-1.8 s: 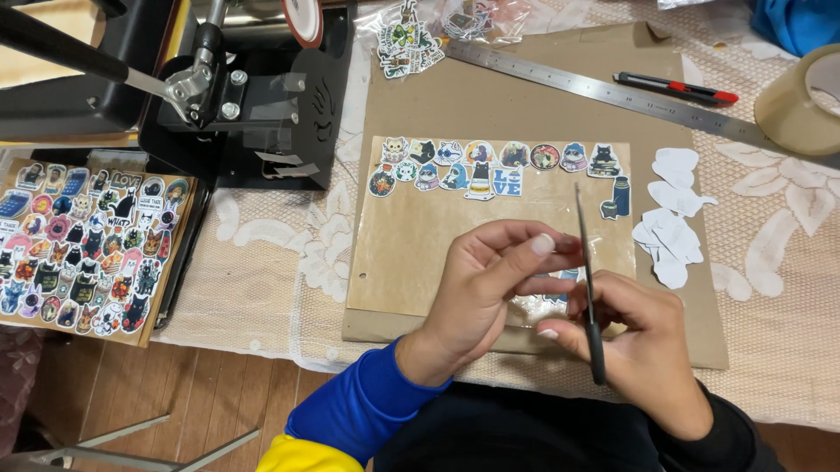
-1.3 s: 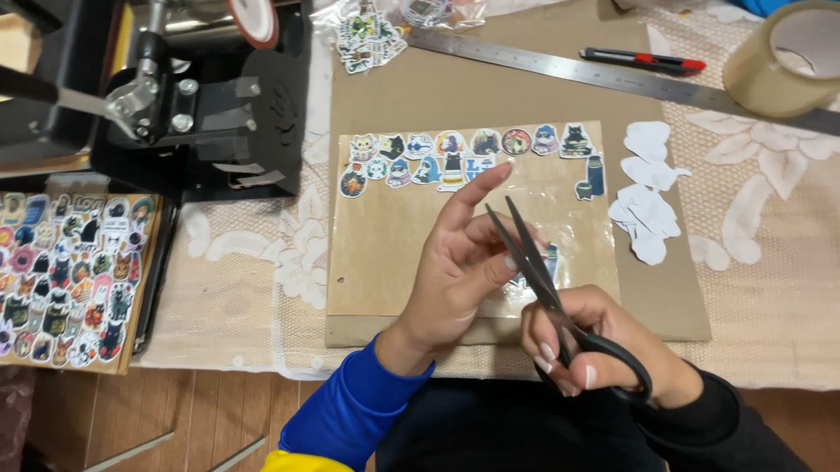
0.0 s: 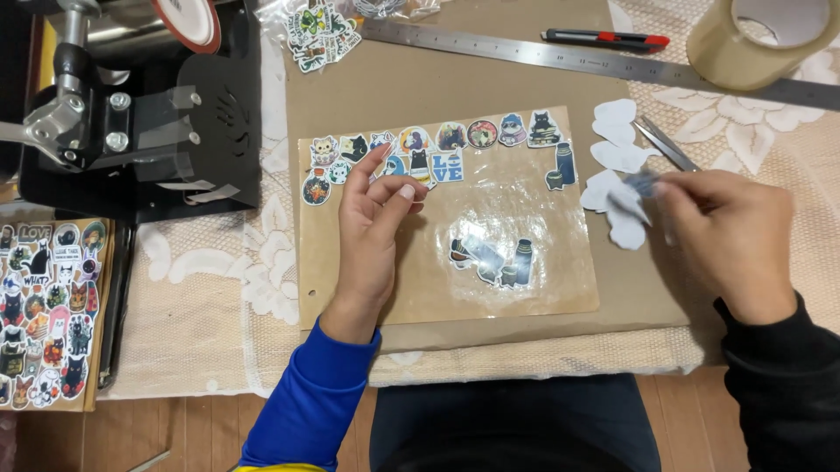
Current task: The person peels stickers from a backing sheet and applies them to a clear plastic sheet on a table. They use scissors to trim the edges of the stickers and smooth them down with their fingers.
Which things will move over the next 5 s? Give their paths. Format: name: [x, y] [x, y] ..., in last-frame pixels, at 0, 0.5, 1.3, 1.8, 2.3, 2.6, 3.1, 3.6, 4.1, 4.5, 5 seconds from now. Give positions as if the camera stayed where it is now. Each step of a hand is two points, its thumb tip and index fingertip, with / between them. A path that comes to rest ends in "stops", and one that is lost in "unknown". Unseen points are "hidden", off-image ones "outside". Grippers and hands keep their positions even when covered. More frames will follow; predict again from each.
blue LOVE sticker: [634, 194] [552, 259] [502, 291] [491, 282] [481, 169] [473, 163] stops
left hand: [407, 186]/[388, 146] [450, 229]/[415, 172] [488, 316]/[467, 315] [492, 288]/[462, 282] [488, 230]/[415, 153] [504, 242]/[439, 156] [503, 237]/[446, 156] [504, 238]/[452, 158] [456, 217]/[458, 170] [462, 219]/[465, 179] [450, 201]/[441, 172]
right hand: [658, 190]/[655, 184] [587, 229]/[585, 232] [561, 271]/[524, 271] [533, 284]/[522, 274] [496, 159]/[500, 130] [490, 158]/[500, 123] [489, 154]/[499, 118] [484, 158]/[498, 134] [488, 166]/[477, 143] [479, 186]/[478, 170] [475, 187]/[477, 187]

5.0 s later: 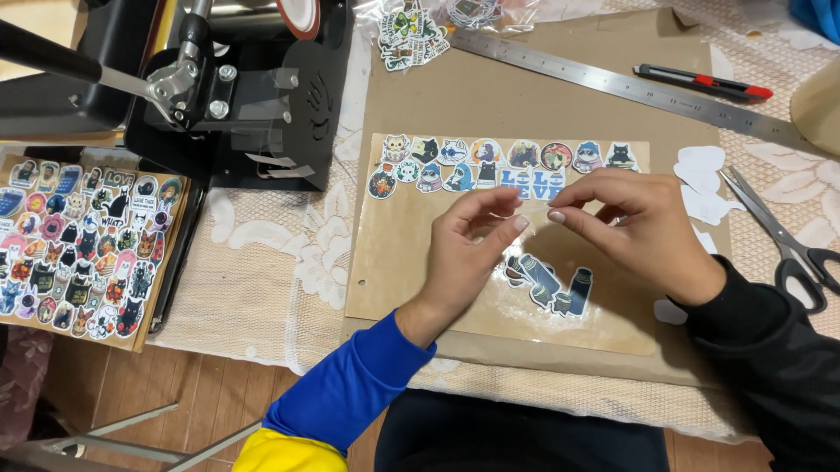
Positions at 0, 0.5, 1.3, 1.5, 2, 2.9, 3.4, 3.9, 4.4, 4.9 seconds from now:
black-handled scissors: [784, 240] [784, 240] outside [768, 389] [646, 370] [657, 387] [818, 365] outside stops
blue and white striped oval sticker: [698, 176] [698, 176] [698, 176] [698, 176] [698, 176] [698, 176] [698, 176] [698, 176] [703, 169] [731, 134]
left hand: [524, 222]/[519, 192] [511, 213]/[517, 207] [520, 218]/[523, 209] [534, 235]/[544, 228] [579, 282]/[585, 273] [568, 273]/[569, 208] [542, 238]/[526, 184] [509, 215]/[496, 172] stops
right hand: [553, 212]/[554, 212] [743, 244]/[745, 197] [826, 286]/outside [699, 379]/[718, 323] [562, 372]/[582, 345] [597, 411]/[588, 383] [707, 350]/[735, 303] [832, 246]/[829, 212] [686, 168]/[721, 143] [732, 145]/[745, 149]

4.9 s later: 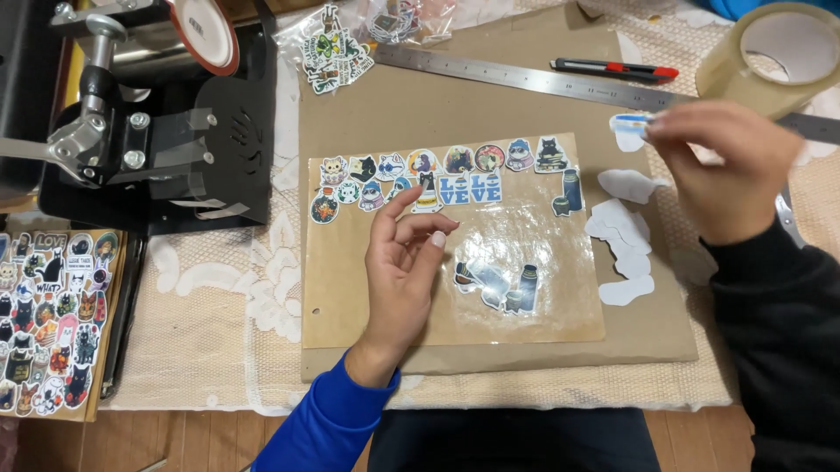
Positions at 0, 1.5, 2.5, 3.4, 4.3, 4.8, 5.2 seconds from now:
blue and white striped oval sticker: [635, 123] [531, 250] [519, 265] [526, 189] [518, 181] [515, 182] [523, 180]
left hand: [438, 235]/[419, 190] [500, 272]/[518, 246] [493, 278]/[473, 280] [476, 256]/[446, 175] [502, 232]/[497, 158] [493, 219]/[499, 162] [489, 207]/[499, 202]
right hand: [641, 132]/[651, 136] [552, 250]/[539, 208] [549, 258]/[539, 205] [545, 184]/[545, 193] [541, 172]/[546, 150] [525, 178]/[548, 164] [578, 203]/[583, 202]

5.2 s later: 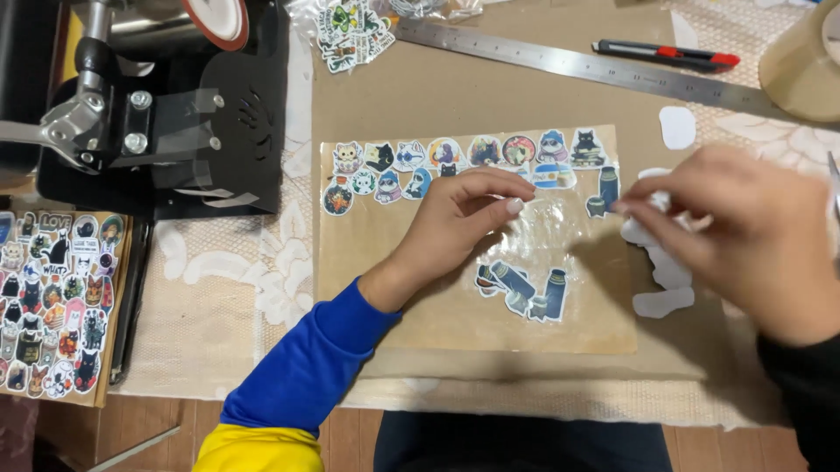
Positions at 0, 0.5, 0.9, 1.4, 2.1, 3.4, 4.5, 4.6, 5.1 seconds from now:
blue lettered portrait sticker: [681, 181] [681, 181] [681, 181] [681, 177] [684, 178] [563, 271] stops
dark mate cup sticker: hidden [651, 213] [651, 213] [651, 213] [651, 213] hidden [651, 212] [653, 210] [686, 188]
left hand: [519, 204]/[530, 199] [535, 237]/[549, 231] [527, 229]/[539, 206] [523, 225]/[534, 212] [523, 223]/[534, 212] [542, 280]/[548, 279] [554, 267]/[543, 268] [555, 266]/[543, 269] [557, 276]/[541, 269]
right hand: [621, 204]/[627, 203] [604, 232]/[559, 231] [737, 159]/[767, 72] [686, 204]/[705, 139] [690, 192]/[705, 136] [659, 210]/[673, 145] [649, 228]/[640, 157] [652, 226]/[644, 156] [690, 196]/[711, 126]

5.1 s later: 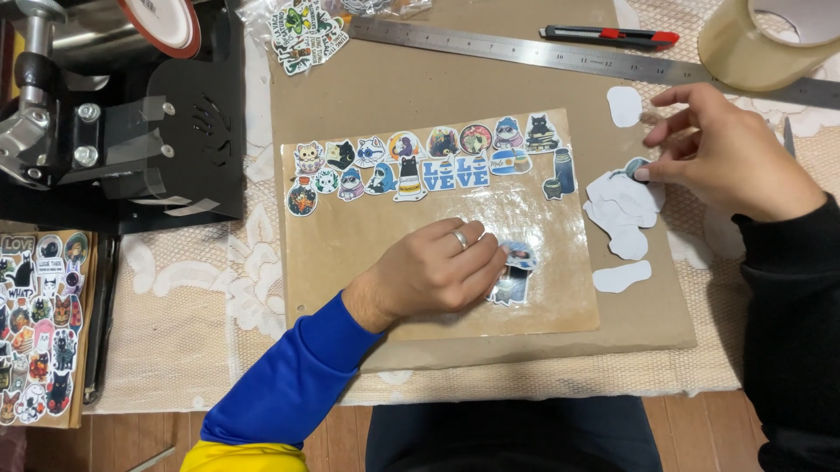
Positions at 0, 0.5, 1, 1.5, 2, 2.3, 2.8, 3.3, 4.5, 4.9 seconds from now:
dark mate cup sticker: [637, 169] [548, 282] [535, 297] [532, 293] [520, 276] [552, 175] [539, 163] [542, 164] [511, 177] [515, 181]
left hand: [509, 261]/[495, 256] [497, 288]/[514, 277] [509, 310]/[509, 305] [506, 307]/[511, 297] [509, 276]/[508, 264] [494, 227]/[494, 232] [500, 258]/[498, 239] [537, 222]/[532, 174] [505, 179]/[504, 170] [508, 184]/[508, 177]
right hand: [641, 177]/[656, 107] [636, 319]/[604, 290] [559, 280]/[559, 291] [554, 274]/[537, 291] [542, 277]/[540, 270] [558, 171]/[556, 177] [543, 155]/[551, 172] [546, 154]/[559, 175] [562, 203]/[556, 163] [565, 186]/[577, 185]

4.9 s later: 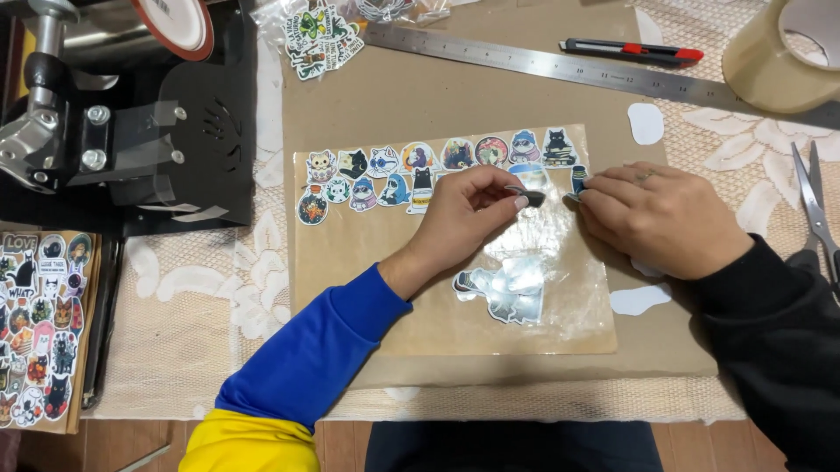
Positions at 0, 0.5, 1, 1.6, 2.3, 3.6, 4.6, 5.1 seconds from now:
dark mate cup sticker: [530, 198] [531, 203] [532, 203] [533, 201] [533, 201] [561, 180] stops
dark blue thermos and cup sticker: [577, 185] [591, 179] [619, 155] [668, 163] stops
left hand: [524, 202]/[524, 194] [526, 205]/[525, 198] [524, 205]/[526, 200] [525, 203]/[526, 199] [526, 204]/[526, 200] [540, 221]/[537, 202] [559, 248]/[558, 188] [557, 237]/[564, 185]
right hand: [582, 205]/[595, 204] [608, 182]/[610, 190] [640, 156]/[639, 164] [584, 211]/[607, 208] [600, 189]/[605, 204] [573, 164]/[592, 125] [581, 168]/[604, 123] [653, 200]/[673, 116]

